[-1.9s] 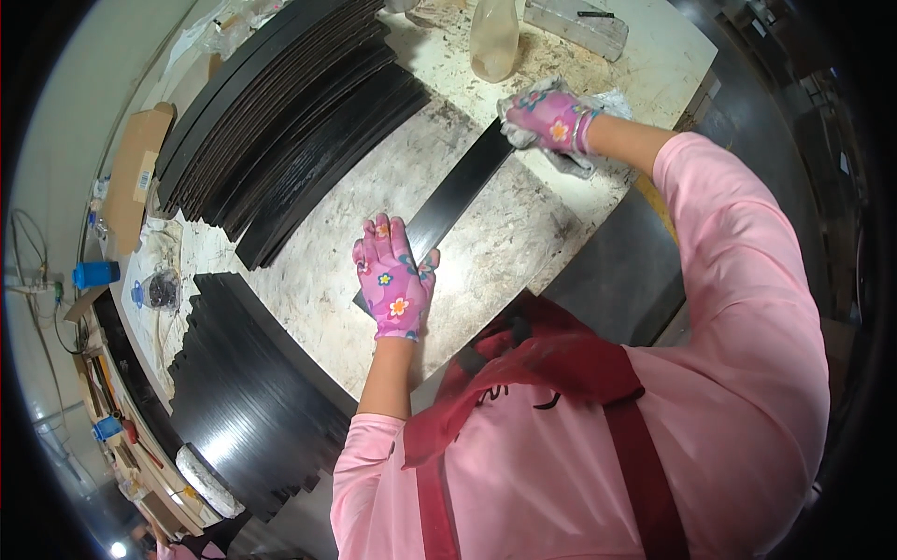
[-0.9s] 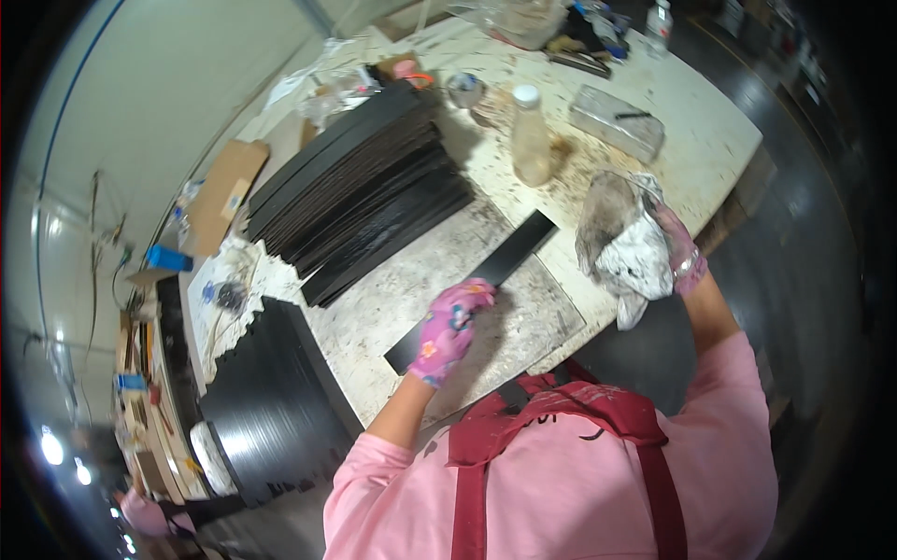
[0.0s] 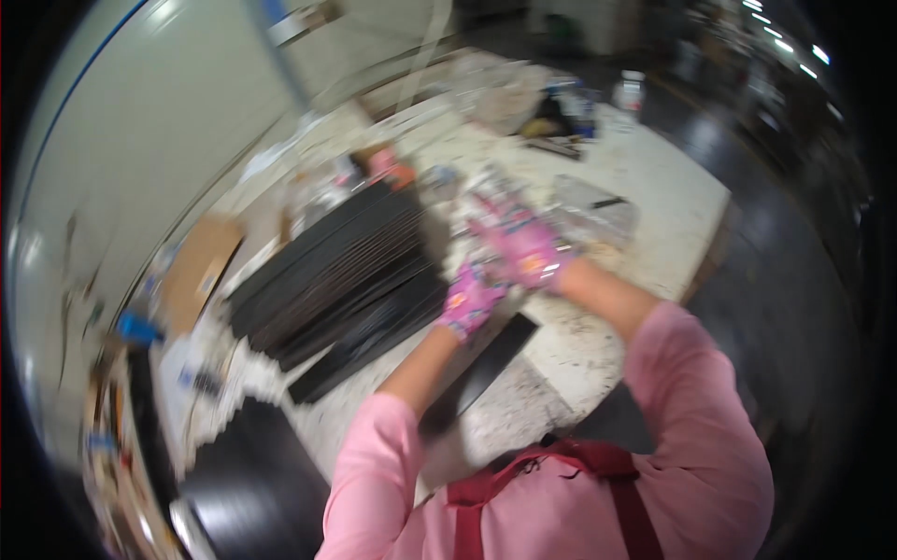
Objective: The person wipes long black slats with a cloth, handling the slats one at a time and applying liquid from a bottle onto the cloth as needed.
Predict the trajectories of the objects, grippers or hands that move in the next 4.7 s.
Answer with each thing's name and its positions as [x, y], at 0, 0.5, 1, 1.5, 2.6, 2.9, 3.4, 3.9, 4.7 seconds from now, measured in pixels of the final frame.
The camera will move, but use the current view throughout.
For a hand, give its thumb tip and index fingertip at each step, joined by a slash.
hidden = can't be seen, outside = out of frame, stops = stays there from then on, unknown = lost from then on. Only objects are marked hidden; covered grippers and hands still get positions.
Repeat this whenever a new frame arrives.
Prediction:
stained white cloth: [493, 207] [484, 242] [535, 357] [528, 373] [529, 393] [601, 336] [598, 331] [469, 377] [512, 324]
translucent bottle with white cap: hidden hidden [467, 345] [418, 345] [451, 348] [494, 245] [488, 250] stops
long black slat: [476, 375] [476, 375] [476, 375] [476, 375] [476, 375] [476, 375] [476, 375] [443, 439] [436, 437]
left hand: [510, 286]/[492, 260] [491, 280]/[483, 254] [442, 364]/[459, 313] [402, 351]/[429, 314] [440, 352]/[454, 321] [509, 275]/[487, 237] [484, 322]/[457, 280] [452, 459]/[437, 430] [457, 455]/[441, 425]
right hand: [490, 267]/[473, 217] [496, 270]/[498, 224] [560, 317]/[534, 319] [552, 341]/[530, 331] [557, 350]/[534, 340] [644, 321]/[618, 313] [638, 320]/[618, 304] [461, 398]/[455, 387] [500, 315]/[503, 309]

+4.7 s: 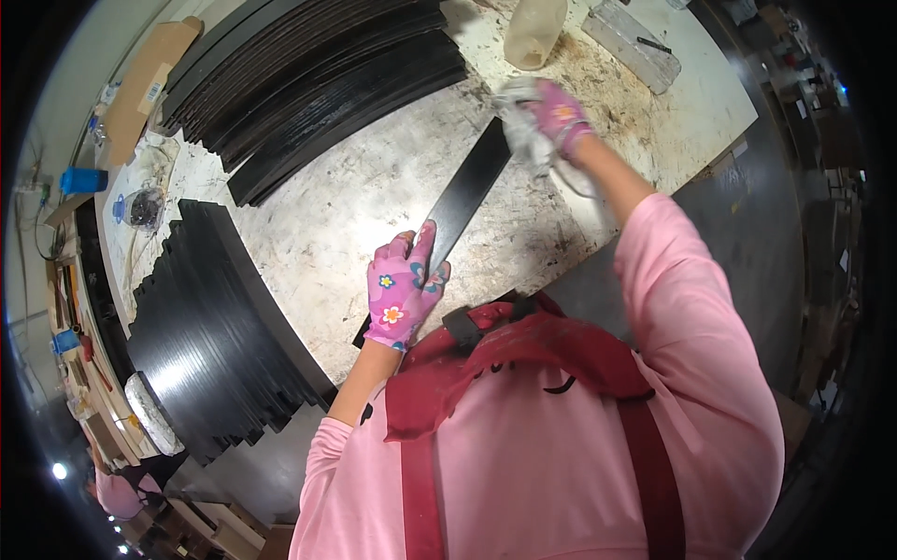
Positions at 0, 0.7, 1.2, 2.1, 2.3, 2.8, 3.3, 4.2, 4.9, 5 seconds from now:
stained white cloth: [530, 123] [516, 120] [449, 158] [293, 215] [343, 214] [459, 69] [565, 117] [542, 164] [526, 151] [529, 155]
long black slat: [444, 224] [444, 230] [427, 227] [414, 221] [354, 238] [437, 218] [386, 288] [272, 297] stops
left hand: [443, 266]/[429, 223] [441, 268]/[430, 225] [522, 241]/[526, 195] [530, 216]/[533, 188] [533, 211]/[534, 185] [448, 234]/[439, 200] [380, 303]/[390, 283] [277, 266]/[223, 230] [323, 158]/[305, 119] [325, 157]/[308, 119]
right hand: [519, 108]/[522, 105] [516, 138]/[517, 120] [473, 155]/[439, 117] [308, 237]/[285, 227] [363, 250]/[331, 244] [488, 9]/[451, 3] [599, 78]/[577, 63] [549, 120]/[539, 103] [515, 106]/[500, 98] [524, 112]/[508, 102]

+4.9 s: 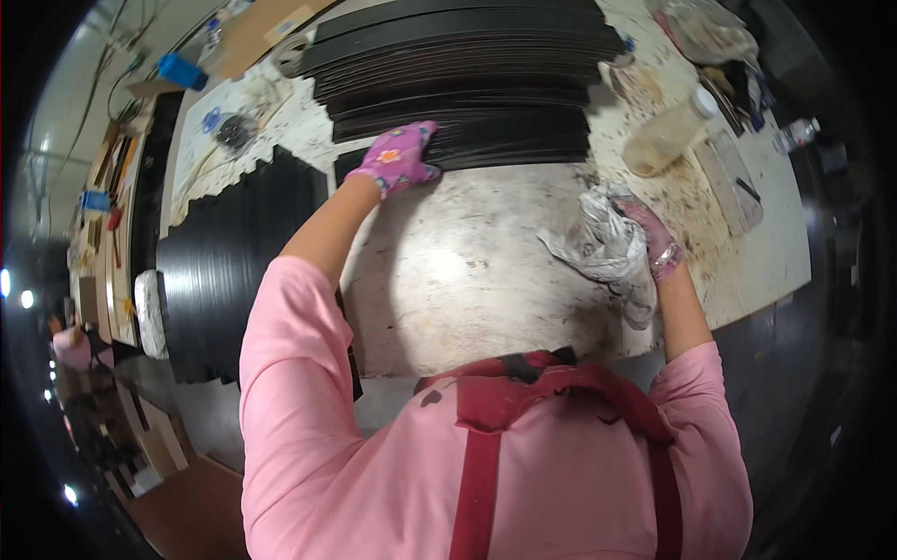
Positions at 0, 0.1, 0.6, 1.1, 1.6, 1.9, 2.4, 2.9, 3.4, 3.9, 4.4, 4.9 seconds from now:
stained white cloth: [608, 249] [609, 253] [637, 322] [689, 289] [552, 252] [543, 256] [466, 255] [540, 253] [673, 233] [629, 249] [679, 243] [678, 295]
long black slat: [469, 157] [469, 158] [500, 224] [538, 264] [615, 247] [612, 246] [535, 250] [573, 238] [554, 246] [536, 249] [544, 243] [565, 236]
small bunch of black slats: [469, 146] [469, 147] [498, 236] [537, 277] [613, 265] [610, 264] [589, 267] [587, 257] [554, 266] [537, 272] [547, 264] [558, 259]
left hand: [435, 174]/[432, 130] [437, 175]/[436, 132] [475, 255]/[473, 210] [467, 295]/[460, 237] [458, 296]/[447, 255] [456, 297]/[452, 249] [454, 291]/[443, 254] [451, 297]/[434, 254] [520, 279]/[509, 218] [540, 277]/[519, 237] [542, 277]/[519, 243] [556, 246]/[552, 215]
right hand: [617, 206]/[606, 191] [621, 215]/[611, 198] [658, 301]/[649, 277] [722, 269]/[721, 238] [516, 270]/[512, 255] [517, 294]/[517, 257] [449, 306]/[428, 286] [510, 287]/[498, 268] [632, 244]/[644, 223] [597, 254]/[602, 242] [639, 236]/[648, 228] [676, 257]/[690, 244]

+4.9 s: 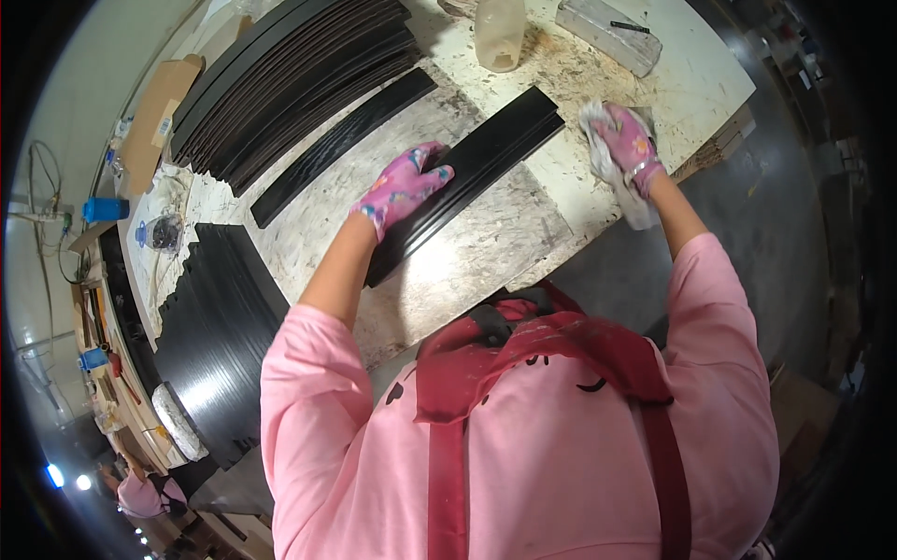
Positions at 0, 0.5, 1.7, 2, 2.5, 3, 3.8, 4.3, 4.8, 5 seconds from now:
stained white cloth: [611, 157] [577, 151] [638, 196] [622, 201] [646, 142] [587, 166] [671, 39] outside [597, 41] [595, 128]
translucent bottle with white cap: [499, 32] [499, 32] [499, 32] [499, 32] [499, 32] [499, 32] [499, 32] [506, 42] [514, 52] [516, 91]
long black slat: [460, 162] [469, 167] [440, 192] stops
small bunch of black slats: [467, 186] [474, 186] [447, 216] stops
left hand: [448, 174]/[436, 151] [492, 151]/[474, 131] [577, 183]/[591, 151] [595, 125]/[600, 119] outside [572, 78]/[577, 89] [439, 45]/[441, 35] [483, 56]/[473, 31] [497, 76]/[507, 20] [481, 115]/[526, 57]
right hand: [584, 123]/[596, 105] [528, 106]/[547, 83] [668, 144]/[641, 128] [674, 168]/[659, 153] [706, 125]/[689, 108] [643, 139]/[630, 118] [722, 35]/[691, 15] [478, 27]/outside [595, 51]/[612, 19] [621, 121]/[604, 109]

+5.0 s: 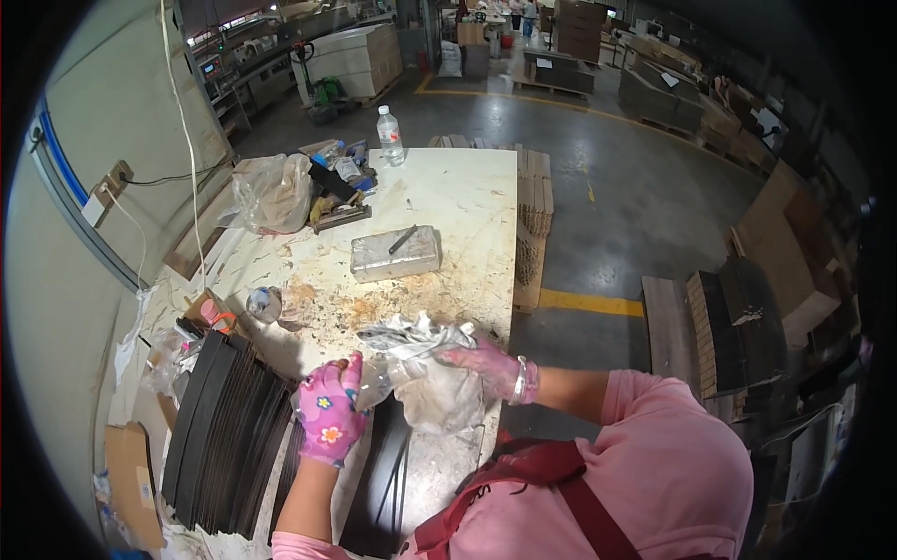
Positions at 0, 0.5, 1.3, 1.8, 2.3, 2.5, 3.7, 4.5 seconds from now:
stained white cloth: [428, 367] [463, 431] [454, 440] [451, 453] [455, 444] [460, 438] [461, 389] [382, 434]
translucent bottle with white cap: [367, 384] [395, 434] [346, 475] [355, 466] [353, 471] [367, 468] [331, 314] [331, 314]
left hand: [363, 409]/[355, 354] [383, 459]/[390, 406] [341, 465]/[354, 431] [352, 456]/[370, 422] [343, 471]/[365, 431] [354, 474]/[375, 434] [315, 356]/[270, 341] [389, 518]/[352, 508]
right hand: [437, 348]/[424, 346] [466, 390]/[447, 388] [475, 401]/[450, 410] [468, 417]/[445, 422] [473, 416]/[452, 419] [469, 400]/[445, 416] [495, 350]/[459, 362] [390, 435]/[376, 427]

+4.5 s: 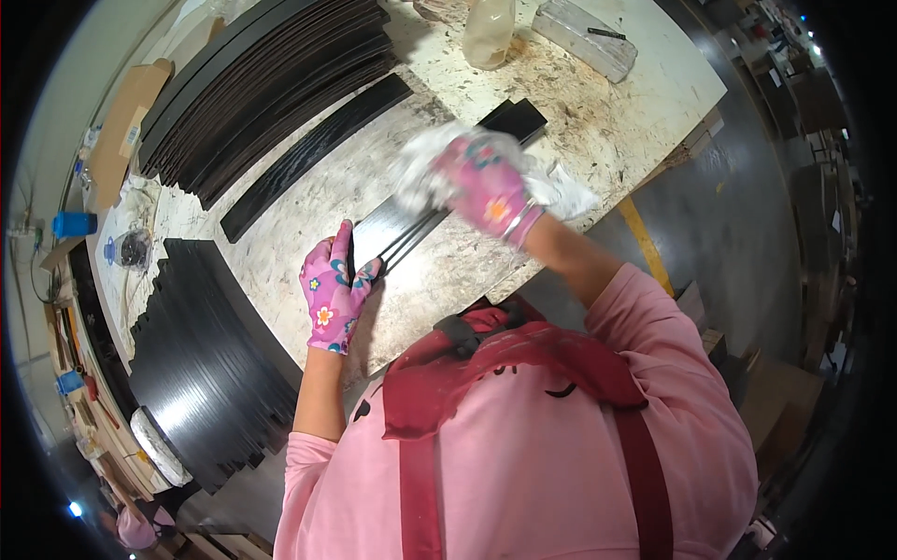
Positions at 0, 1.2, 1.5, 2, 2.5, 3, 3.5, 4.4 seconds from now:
stained white cloth: [451, 165] [367, 242] [419, 183] [365, 239] [406, 198] [559, 152] [385, 190] [580, 159]
long black slat: [399, 213] [412, 195] [377, 239] [400, 202] [367, 252] [391, 204] [348, 253] [377, 217]
small bunch of black slats: [423, 230] [445, 198] [412, 241] [446, 198] [400, 254] [420, 213] stops
left hand: [375, 263]/[346, 224] [373, 282]/[344, 257] [372, 276]/[339, 253] [374, 278]/[343, 253] [375, 278]/[337, 253] [337, 264]/[350, 254] [326, 277]/[365, 277] [320, 310]/[336, 310]
right hand: [459, 173]/[451, 154] [379, 265]/[380, 242] [427, 219]/[417, 198] [380, 258]/[375, 235] [413, 213]/[409, 198] [547, 96]/[554, 84] [374, 217]/[370, 179] [608, 102]/[602, 87]

